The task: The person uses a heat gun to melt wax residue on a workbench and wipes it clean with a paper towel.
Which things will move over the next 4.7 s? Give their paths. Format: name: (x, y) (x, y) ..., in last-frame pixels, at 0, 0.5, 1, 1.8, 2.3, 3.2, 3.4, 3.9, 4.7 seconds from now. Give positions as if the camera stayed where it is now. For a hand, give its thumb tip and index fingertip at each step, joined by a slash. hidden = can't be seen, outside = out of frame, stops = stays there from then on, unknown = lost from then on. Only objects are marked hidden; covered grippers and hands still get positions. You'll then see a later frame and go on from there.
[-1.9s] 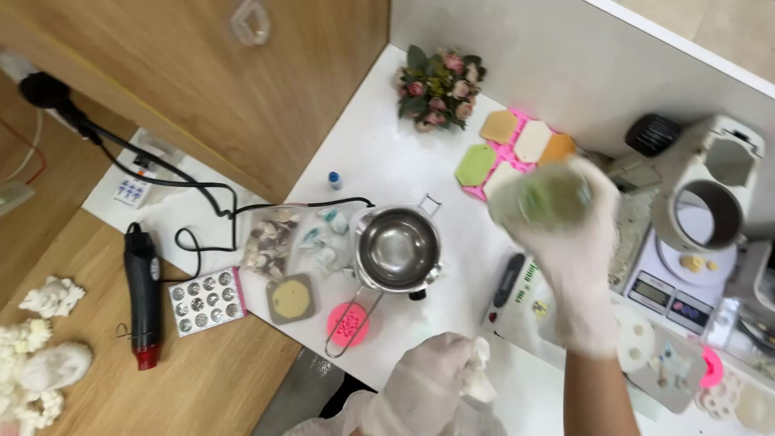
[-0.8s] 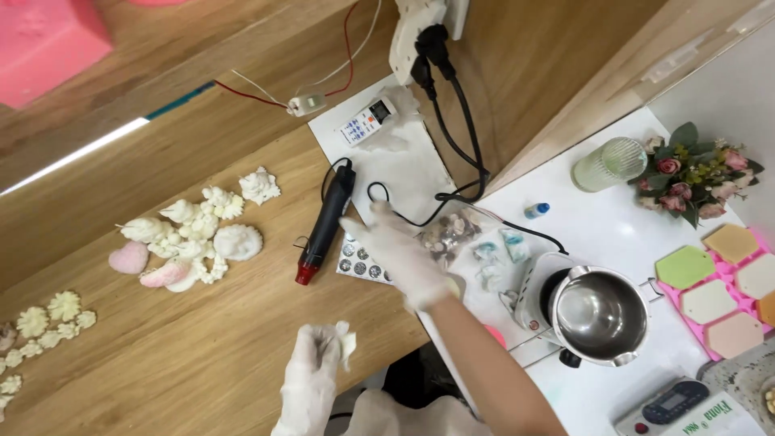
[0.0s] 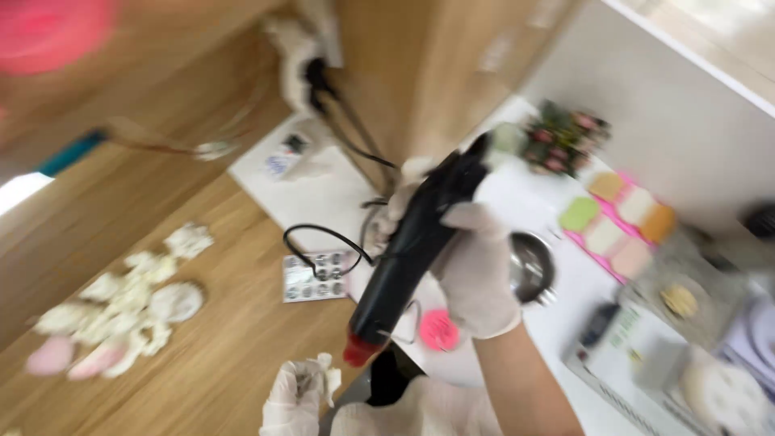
black heat gun with red nozzle: (414, 248) outside (633, 217) (613, 223) (623, 232) (642, 257) (641, 262) (628, 249) (621, 244)
crumpled white paper towel: (329, 377) (388, 361) (395, 386) (396, 379) (391, 379) (392, 381) (399, 379) (395, 381) (402, 383)
left hand: (311, 371)/(309, 371) (379, 355)/(378, 348) (388, 384)/(388, 379) (388, 377)/(389, 374) (382, 374)/(382, 372) (381, 377)/(385, 373) (388, 374)/(391, 368) (386, 376)/(388, 370) (392, 381)/(396, 373)
right hand: (446, 220)/(417, 172) outside (649, 201)/(672, 193) (623, 211)/(648, 199) (632, 220)/(654, 208) (653, 248)/(681, 237) (652, 251)/(681, 239) (638, 236)/(666, 227) (630, 230)/(662, 219)

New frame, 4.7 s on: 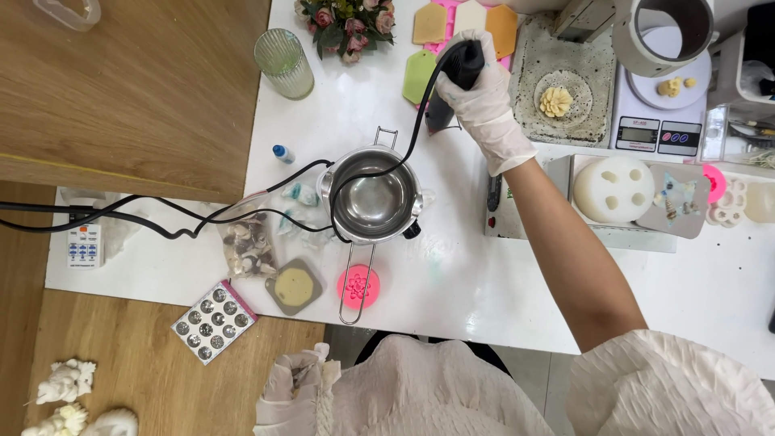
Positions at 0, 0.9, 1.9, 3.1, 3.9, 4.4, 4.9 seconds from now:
black heat gun with red nozzle: (453, 85) (464, 112) (444, 111) (443, 77) (463, 82) (458, 109) (477, 129)
crumpled white paper towel: (326, 365) (336, 361) (337, 365) (335, 371) (342, 370) (349, 367) (348, 365)
left hand: (316, 369)/(314, 362) (323, 361)/(321, 357) (326, 364)/(326, 359) (324, 372)/(325, 366) (331, 368)/(330, 366) (336, 364)/(337, 362) (338, 362)/(335, 361)
right hand: (438, 74)/(457, 42) (454, 112)/(466, 80) (429, 117)/(438, 81) (424, 71)/(439, 37) (443, 73)/(463, 45) (440, 101)/(459, 70) (461, 127)/(477, 96)

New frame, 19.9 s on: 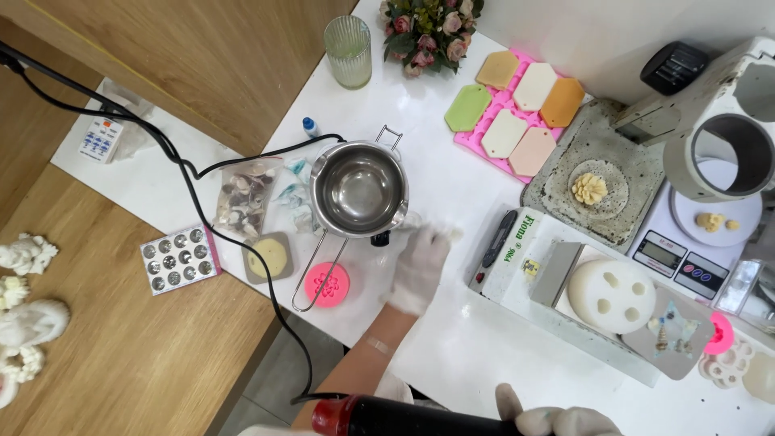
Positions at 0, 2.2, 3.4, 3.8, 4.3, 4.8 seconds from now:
black heat gun with red nozzle: hidden (452, 425) outside (477, 267) (458, 231) (445, 238)
crumpled white paper towel: (443, 233) (499, 212) (384, 410) (339, 362) (341, 378) (342, 375)
left hand: (437, 244)/(440, 238) (490, 226)/(502, 220) (354, 404)/(369, 350) (321, 373)/(318, 330) (321, 387)/(327, 346) (323, 382)/(330, 351)

